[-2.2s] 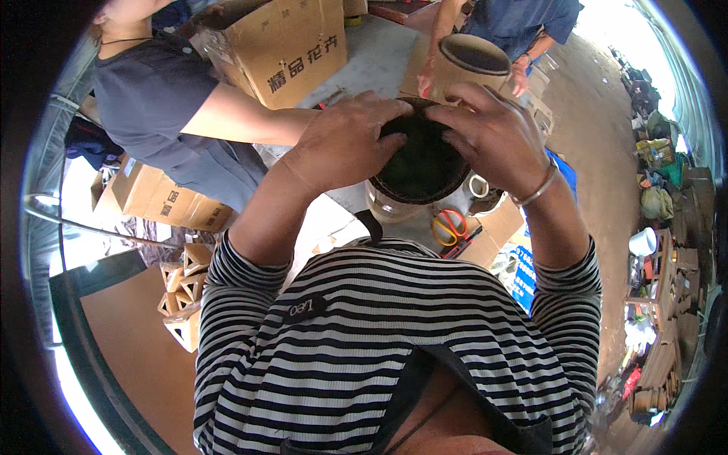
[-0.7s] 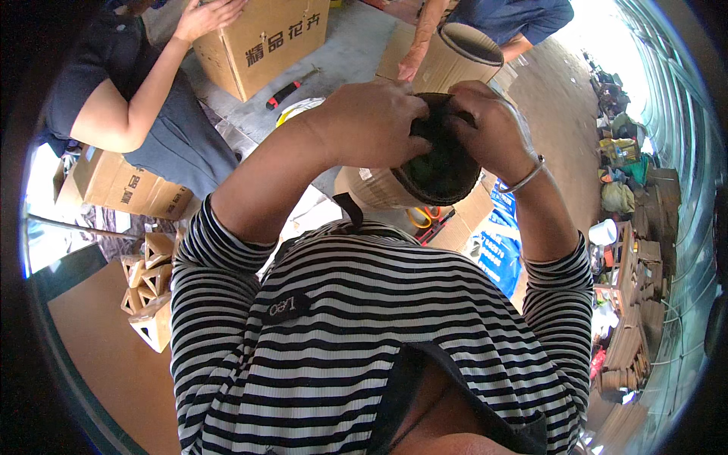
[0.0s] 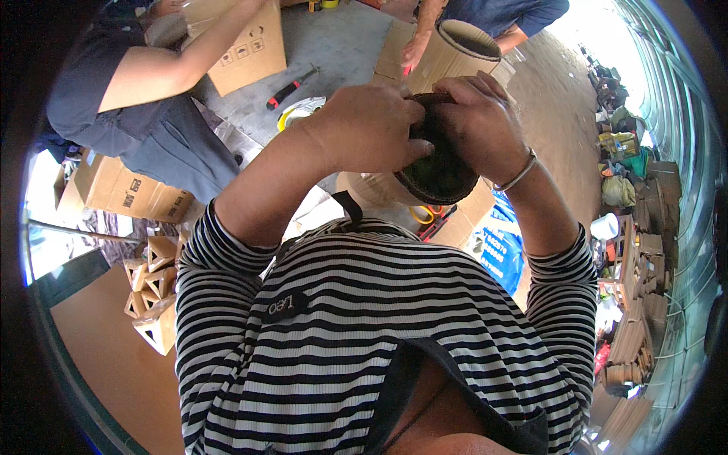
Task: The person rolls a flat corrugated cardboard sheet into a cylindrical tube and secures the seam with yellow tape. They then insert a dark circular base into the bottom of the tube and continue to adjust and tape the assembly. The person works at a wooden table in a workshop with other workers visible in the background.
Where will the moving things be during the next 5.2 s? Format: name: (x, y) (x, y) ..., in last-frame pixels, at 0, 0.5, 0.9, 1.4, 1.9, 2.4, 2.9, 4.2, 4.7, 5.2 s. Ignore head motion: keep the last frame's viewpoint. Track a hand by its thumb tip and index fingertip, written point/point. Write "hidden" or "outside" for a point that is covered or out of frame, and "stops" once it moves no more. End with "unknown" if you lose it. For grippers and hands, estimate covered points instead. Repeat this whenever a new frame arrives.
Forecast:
corrugated cardboard tube with plant inside: (412, 163) (408, 157) (381, 129) (375, 126) (380, 125) (385, 119) (447, 131) (430, 169) (437, 185) (426, 179)
scissors with red and yellow handles: (423, 213) (423, 213) (423, 213) (410, 198) (409, 192) (463, 182) (520, 208) (502, 208) (503, 224) (497, 202)
left hand: (416, 146)/(405, 124) (402, 141)/(401, 105) (381, 99)/(366, 94) (366, 80)/(355, 78) (373, 95)/(370, 87) (328, 168)/(367, 121) (427, 181)/(444, 153) (421, 146)/(431, 100) (416, 165)/(443, 112) (397, 159)/(434, 110)
right hand: (444, 121)/(434, 110) (438, 104)/(440, 93) (439, 171)/(444, 170) (417, 203)/(420, 196) (414, 207)/(415, 196) (455, 203)/(465, 191) (498, 225)/(516, 205) (488, 228)/(515, 213) (492, 236)/(512, 241) (485, 217)/(506, 213)

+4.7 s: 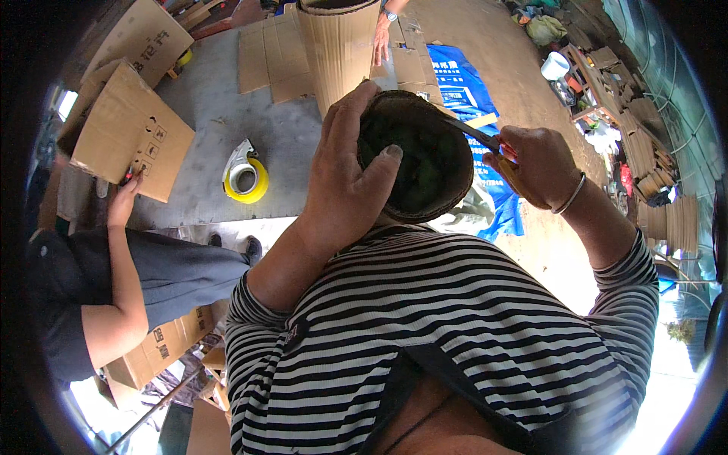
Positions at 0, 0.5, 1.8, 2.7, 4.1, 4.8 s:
corrugated cardboard tube with plant inside: (415, 157) (402, 157) (373, 147) (369, 144) (381, 129) (375, 117)
scissors with red and yellow handles: (487, 142) (469, 127) (444, 92) (426, 76) (435, 66) (426, 57)
left hand: (384, 152)/(374, 87) (364, 158)/(363, 90) (321, 130)/(326, 84) (314, 142)/(318, 99) (348, 127)/(325, 98) (329, 104)/(334, 79)
right hand: (484, 159)/(503, 151) (467, 146)/(482, 131) (446, 106)/(451, 90) (429, 89)/(422, 68) (435, 78)/(430, 59) (424, 68)/(424, 48)

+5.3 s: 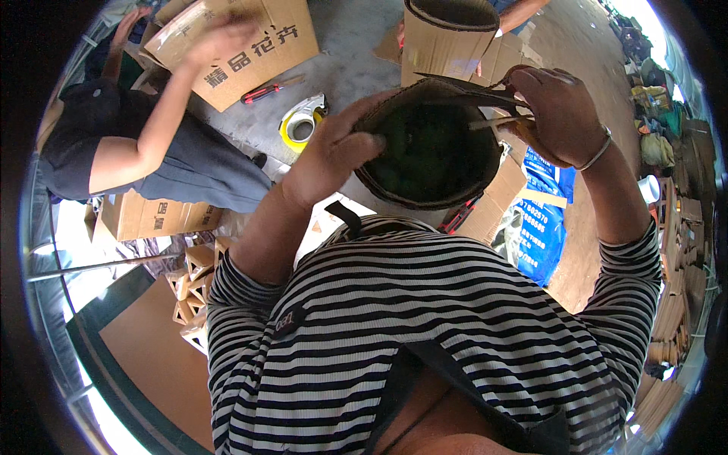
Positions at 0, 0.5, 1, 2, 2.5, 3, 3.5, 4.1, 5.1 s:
corrugated cardboard tube with plant inside: (428, 146) (429, 149) (458, 136) (485, 165) (492, 166) (502, 168) (509, 182) (510, 187) (535, 138)
scissors with red and yellow handles: (500, 102) (514, 114) (522, 102) (540, 124) (537, 120) (539, 117) (549, 130) (538, 125) (466, 196)
left hand: (372, 142)/(397, 97) (388, 113)/(429, 94) (405, 145)/(415, 98) (429, 153)/(448, 106) (441, 136)/(458, 114) (447, 157)/(466, 116) (454, 167)/(484, 123) (467, 166)/(454, 98) (461, 167)/(467, 141)
right hand: (504, 116)/(510, 89) (523, 122)/(528, 99) (530, 116)/(537, 89) (537, 130)/(547, 109) (538, 127)/(547, 107) (545, 125)/(554, 109) (555, 135)/(563, 122) (546, 127)/(552, 111) (459, 183)/(464, 185)

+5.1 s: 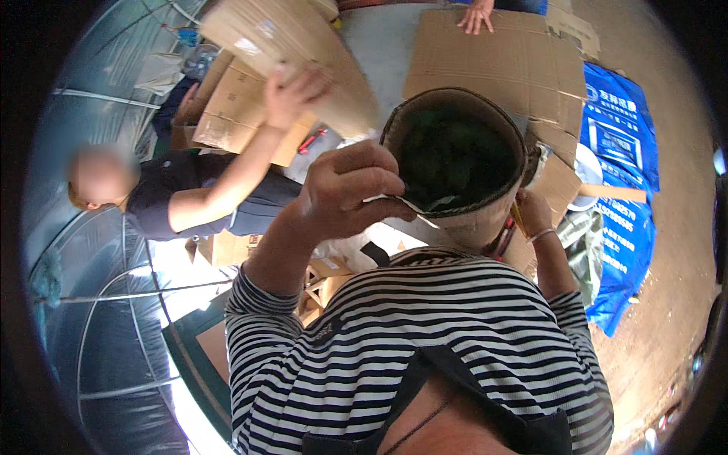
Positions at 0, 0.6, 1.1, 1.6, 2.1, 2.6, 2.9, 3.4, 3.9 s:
corrugated cardboard tube with plant inside: (458, 168) (326, 156) (325, 167) (137, 140) stops
scissors with red and yellow handles: (515, 212) (495, 212) (497, 193) (481, 217) (492, 231) (511, 220) (520, 214) (506, 223) (491, 233)
left hand: (407, 214)/(396, 190) (298, 177)/(282, 172) (284, 190)/(271, 183) (285, 178)/(260, 160) (347, 91)/(335, 68) (346, 109)/(335, 89) (350, 111)/(340, 93) stops
right hand: (504, 199)/(514, 199) (491, 215)/(501, 211) (490, 201)/(499, 183) (486, 216)/(491, 205) (493, 224)/(500, 224) (489, 235)/(496, 232) (495, 236)/(502, 234) (490, 243)/(499, 241) (490, 235)/(499, 232)

